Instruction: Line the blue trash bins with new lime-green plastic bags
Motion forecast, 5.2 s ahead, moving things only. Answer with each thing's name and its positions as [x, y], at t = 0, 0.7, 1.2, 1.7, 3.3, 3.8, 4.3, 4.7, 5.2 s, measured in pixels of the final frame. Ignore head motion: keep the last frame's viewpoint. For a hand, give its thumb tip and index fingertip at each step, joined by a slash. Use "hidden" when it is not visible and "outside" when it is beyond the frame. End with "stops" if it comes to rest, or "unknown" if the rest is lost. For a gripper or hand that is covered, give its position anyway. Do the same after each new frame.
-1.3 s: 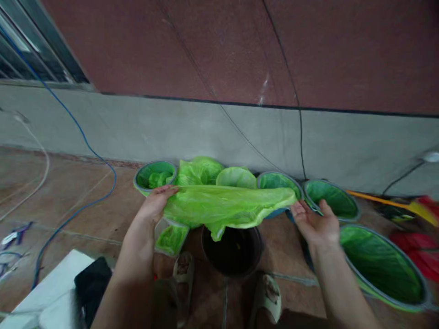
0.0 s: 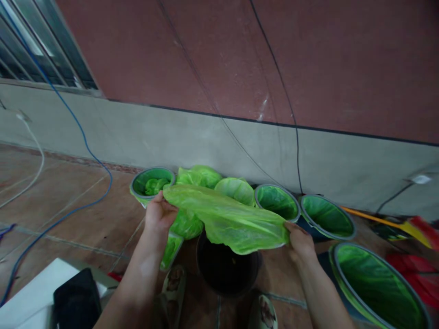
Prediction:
lime-green plastic bag: [228, 219] [231, 235] [243, 230] [244, 229] [233, 278] [223, 277] [212, 276] [211, 280] [207, 277]
left hand: [167, 191]/[172, 188] [232, 210]/[232, 212] [230, 240]/[231, 222] [209, 218]/[214, 212] [196, 214]/[185, 202] unknown
right hand: [282, 223]/[283, 222] [241, 227]/[238, 222] [281, 213]/[279, 212] [297, 214]/[298, 216] unknown

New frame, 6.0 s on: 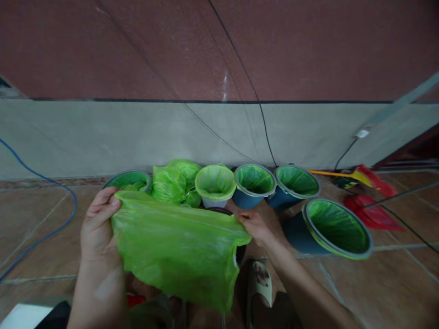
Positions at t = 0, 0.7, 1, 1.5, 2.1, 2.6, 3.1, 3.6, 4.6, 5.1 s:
lime-green plastic bag: [181, 247] [176, 244] [180, 243] [209, 246] [206, 248] [208, 245] [201, 246] [214, 242] [254, 201] [258, 213]
left hand: [124, 202]/[114, 191] [113, 203]/[101, 191] [126, 203]/[115, 190] [151, 199]/[153, 199] [139, 194]/[137, 199] [134, 195]/[131, 192] [242, 229]/[238, 217] [229, 222]/[232, 218] [183, 203]/[185, 203] [219, 239]/[213, 219]
right hand: [233, 217]/[234, 221] [233, 218]/[234, 215] [247, 207]/[249, 205] [263, 202]/[263, 195] [261, 204]/[261, 204] [261, 196]/[264, 198] [235, 203]/[237, 196] [245, 192]/[250, 194] [316, 186]/[325, 191] [312, 189]/[319, 196]

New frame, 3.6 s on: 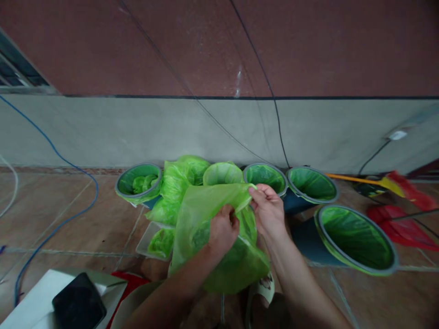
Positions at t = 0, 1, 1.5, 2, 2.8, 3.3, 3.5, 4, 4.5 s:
lime-green plastic bag: [216, 236] [260, 200] [264, 213] [267, 213] [213, 215] [210, 217] [208, 211] [218, 210] [226, 211]
left hand: [233, 219]/[236, 215] [189, 197]/[191, 196] [222, 234]/[218, 215] [238, 244]/[227, 226] [157, 210]/[161, 205] [146, 196]/[149, 193] [152, 198]/[152, 190] [155, 197]/[158, 193] [175, 197]/[174, 174]
right hand: [250, 189]/[257, 192] [331, 189]/[340, 195] [326, 191]/[333, 200] [314, 190]/[323, 194] [278, 229]/[281, 221] [279, 208]/[274, 203] [275, 211]/[272, 197] [291, 195]/[290, 194] [286, 191]/[283, 189]

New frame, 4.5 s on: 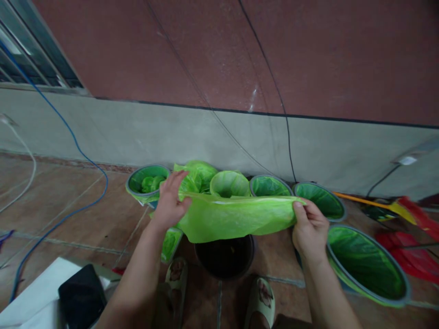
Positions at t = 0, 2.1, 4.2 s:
lime-green plastic bag: [237, 217] [226, 212] [216, 228]
left hand: [189, 198]/[190, 176] [196, 194]/[201, 192] [164, 186]/[162, 183]
right hand: [297, 203]/[293, 201] [268, 206]/[267, 206] [264, 213]/[263, 215]

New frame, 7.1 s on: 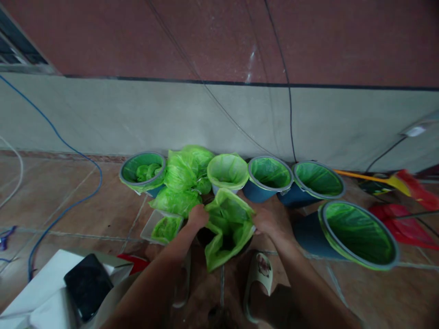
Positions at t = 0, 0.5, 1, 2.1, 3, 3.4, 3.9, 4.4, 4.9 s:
lime-green plastic bag: [228, 227] [225, 235] [226, 236] [224, 237] [226, 240] [232, 234] stops
left hand: [205, 213]/[206, 215] [204, 214]/[209, 201] [207, 220]/[211, 217] [217, 210]/[218, 194] [221, 207]/[222, 208] [201, 202]/[203, 204] [207, 201]/[208, 201] [205, 204]/[207, 205] [196, 197]/[199, 196]
right hand: [246, 215]/[246, 219] [249, 220]/[243, 211] [243, 211]/[240, 216] [236, 206]/[232, 203] [236, 209]/[229, 204] [254, 201]/[249, 200] [239, 219]/[240, 197] [247, 202]/[245, 206] [256, 215]/[255, 211]

